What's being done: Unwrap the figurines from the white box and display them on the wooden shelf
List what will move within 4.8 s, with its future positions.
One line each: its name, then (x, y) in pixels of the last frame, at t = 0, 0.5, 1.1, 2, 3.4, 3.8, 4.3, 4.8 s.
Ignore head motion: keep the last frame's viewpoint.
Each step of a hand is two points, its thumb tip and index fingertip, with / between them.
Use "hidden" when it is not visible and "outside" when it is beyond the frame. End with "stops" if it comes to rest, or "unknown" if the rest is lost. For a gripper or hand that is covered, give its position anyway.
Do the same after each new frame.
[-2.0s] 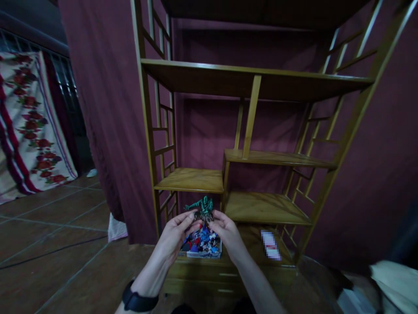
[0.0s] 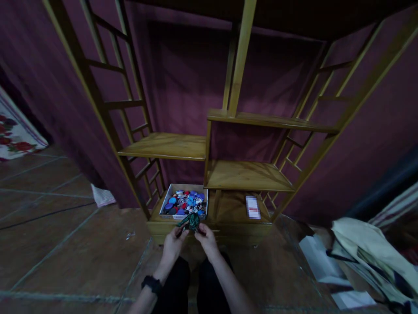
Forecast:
green and brown figurine: (192, 222) (194, 226) (199, 231) (203, 236) (198, 222) (203, 224) (197, 220) (196, 226)
left hand: (188, 232)/(186, 226) (191, 237)/(190, 234) (191, 248)/(191, 247) (188, 252)/(196, 239) (199, 237)/(193, 232) (203, 239)/(196, 234) (191, 235)/(190, 232) (192, 236)/(193, 236)
right hand: (195, 233)/(196, 225) (197, 238)/(198, 232) (198, 239)/(200, 234) (201, 239)/(203, 230) (203, 235)/(202, 229) (207, 237)/(205, 230) (206, 237)/(206, 224) (207, 238)/(202, 227)

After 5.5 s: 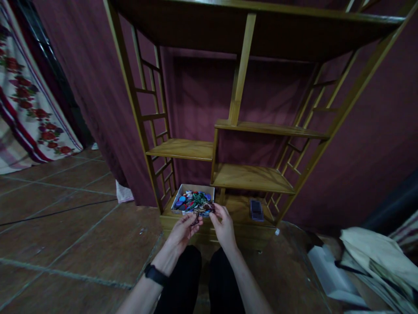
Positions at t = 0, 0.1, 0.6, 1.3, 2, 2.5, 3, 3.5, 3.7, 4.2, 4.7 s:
green and brown figurine: (201, 204) (200, 203) (206, 201) (211, 192) (206, 186) (208, 187) (211, 176) (238, 169) (255, 149) (296, 114) (297, 140)
left hand: (198, 217)/(196, 215) (198, 215)/(195, 214) (203, 214)/(197, 210) (205, 203)/(203, 198) (200, 198)/(201, 195) (200, 198)/(202, 197) (205, 191)/(201, 184) (234, 183)/(229, 174) (251, 164)/(244, 157) (289, 131)/(281, 122) (285, 151)/(280, 150)
right hand: (212, 215)/(212, 205) (212, 214)/(213, 204) (212, 210)/(213, 202) (217, 206)/(220, 195) (216, 200)/(216, 190) (218, 198)/(216, 186) (224, 196)/(223, 183) (245, 184)/(246, 172) (264, 169)/(265, 158) (302, 137)/(305, 126) (292, 152)/(290, 146)

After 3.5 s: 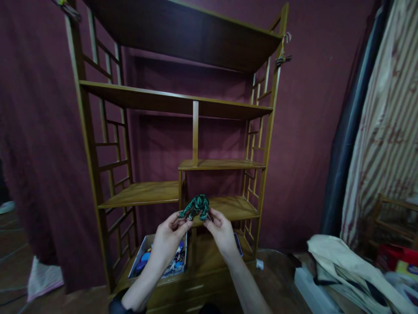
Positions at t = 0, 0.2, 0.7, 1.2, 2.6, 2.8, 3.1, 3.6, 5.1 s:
green and brown figurine: (199, 208) (210, 188) (233, 160) (239, 176) (186, 278) (183, 276) (178, 275) (177, 277) (170, 287)
left hand: (195, 222)/(191, 215) (207, 202)/(203, 196) (230, 172)/(225, 165) (232, 186)/(229, 185) (175, 293)/(177, 290) (176, 292)/(176, 293) (174, 291)/(173, 290) (173, 293)/(169, 295) (165, 295)/(166, 300)
right hand: (206, 221)/(208, 209) (219, 203)/(221, 194) (240, 175)/(242, 166) (238, 185)/(238, 181) (186, 286)/(190, 282) (185, 287)/(189, 286) (182, 288)/(184, 285) (182, 289)/(183, 283) (179, 293)/(181, 285)

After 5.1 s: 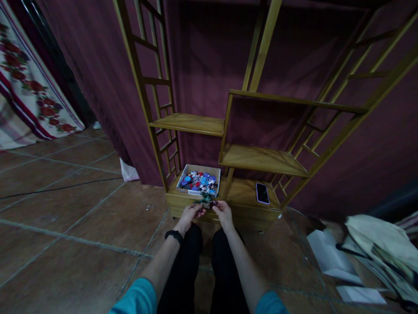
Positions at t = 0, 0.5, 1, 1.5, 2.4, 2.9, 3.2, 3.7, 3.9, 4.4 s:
green and brown figurine: (207, 201) (208, 197) (211, 198) (213, 199) (211, 198) (207, 197) (205, 198) (209, 197) (210, 198) (218, 203)
left hand: (204, 205)/(204, 208) (205, 207)/(203, 205) (209, 209)/(206, 205) (212, 212)/(207, 207) (208, 207)/(205, 205) (204, 205)/(203, 204) (203, 203)/(203, 203) (205, 206)/(203, 204) (208, 208)/(204, 206) (215, 215)/(214, 212)

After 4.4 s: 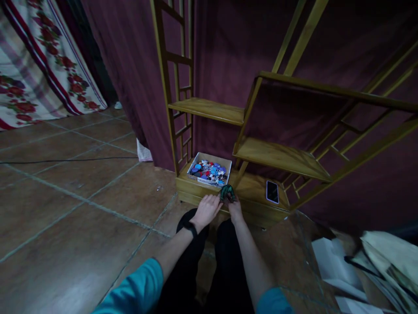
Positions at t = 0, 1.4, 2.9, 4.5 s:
green and brown figurine: (227, 194) (221, 184) (223, 187) (229, 188)
left hand: (224, 205)/(223, 202) (217, 195)/(214, 193) (221, 196)/(215, 194) (225, 199)/(224, 196)

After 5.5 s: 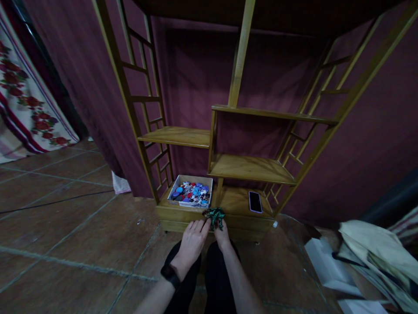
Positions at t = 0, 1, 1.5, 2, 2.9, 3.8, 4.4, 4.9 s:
green and brown figurine: (215, 216) (206, 212) (199, 209) (204, 210) (233, 205) (244, 203) (232, 168) (248, 140)
left hand: (204, 231)/(211, 221) (199, 222)/(197, 221) (197, 219)/(195, 220) (203, 221)/(199, 220) (219, 215)/(225, 207) (224, 212)/(233, 205) (226, 179)/(223, 177) (241, 154)/(234, 150)

